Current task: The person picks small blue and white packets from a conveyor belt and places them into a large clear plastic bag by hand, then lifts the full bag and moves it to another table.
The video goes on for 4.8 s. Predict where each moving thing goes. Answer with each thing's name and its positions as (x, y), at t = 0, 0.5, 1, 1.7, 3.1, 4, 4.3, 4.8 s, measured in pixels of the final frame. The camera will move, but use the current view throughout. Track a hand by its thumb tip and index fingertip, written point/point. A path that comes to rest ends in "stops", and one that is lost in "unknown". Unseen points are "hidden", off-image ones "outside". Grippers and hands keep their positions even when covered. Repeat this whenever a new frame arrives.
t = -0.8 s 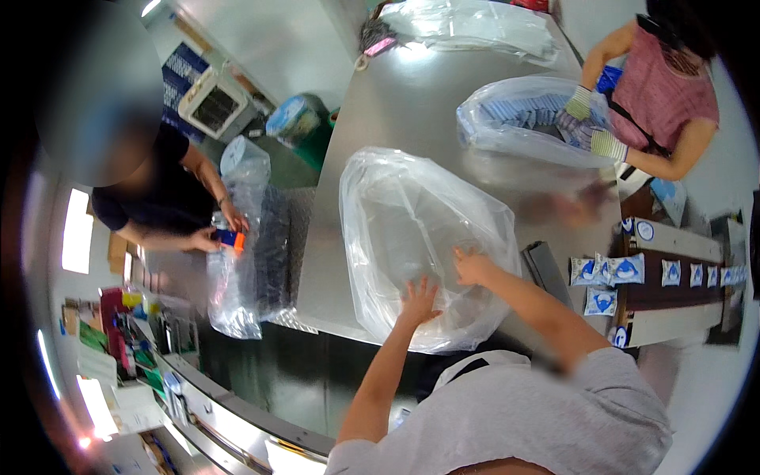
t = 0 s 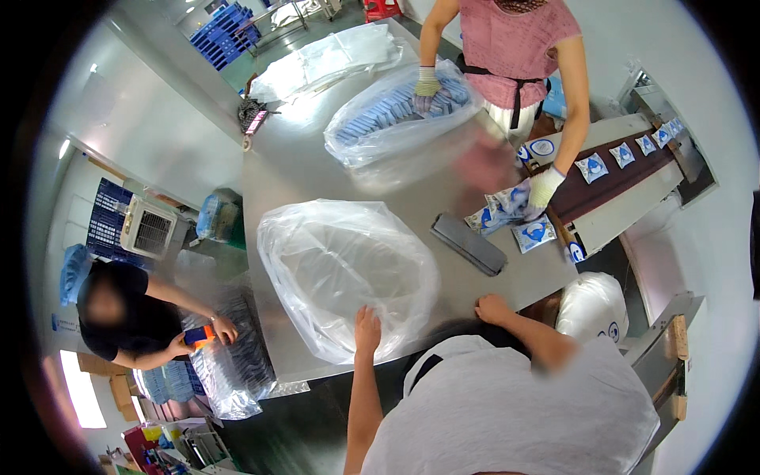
empty clear plastic bag: (347, 278) (375, 273) stops
left hand: (378, 320)/(373, 307) (416, 328)/(414, 305) (398, 330)/(396, 319) (447, 371)/(447, 369) (450, 382)/(447, 381) (453, 364)/(452, 365) (447, 352)/(442, 351) (442, 346)/(440, 349)
right hand: (476, 310)/(482, 307) (476, 310)/(485, 305) (488, 305)/(494, 302) (499, 307)/(504, 293) (499, 297)/(509, 286) (505, 304)/(506, 294) stops

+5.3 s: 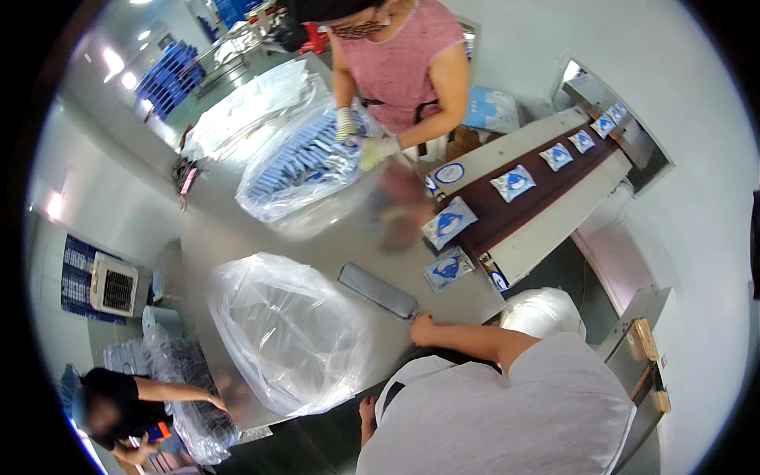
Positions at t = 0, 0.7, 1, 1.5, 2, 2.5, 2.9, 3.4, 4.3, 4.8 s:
flat gray rectangular block: (378, 291) (378, 291) (378, 291) (378, 291) (378, 291) (378, 291) (376, 287) (384, 293) (402, 286) (404, 279)
right hand: (420, 338)/(419, 327) (423, 336)/(425, 332) (425, 336)/(425, 332) (427, 338)/(427, 331) (426, 336)/(425, 332) (424, 336)/(425, 332) (401, 317)/(390, 306) (408, 329)/(390, 311) (425, 316)/(410, 303) (428, 313)/(414, 295)

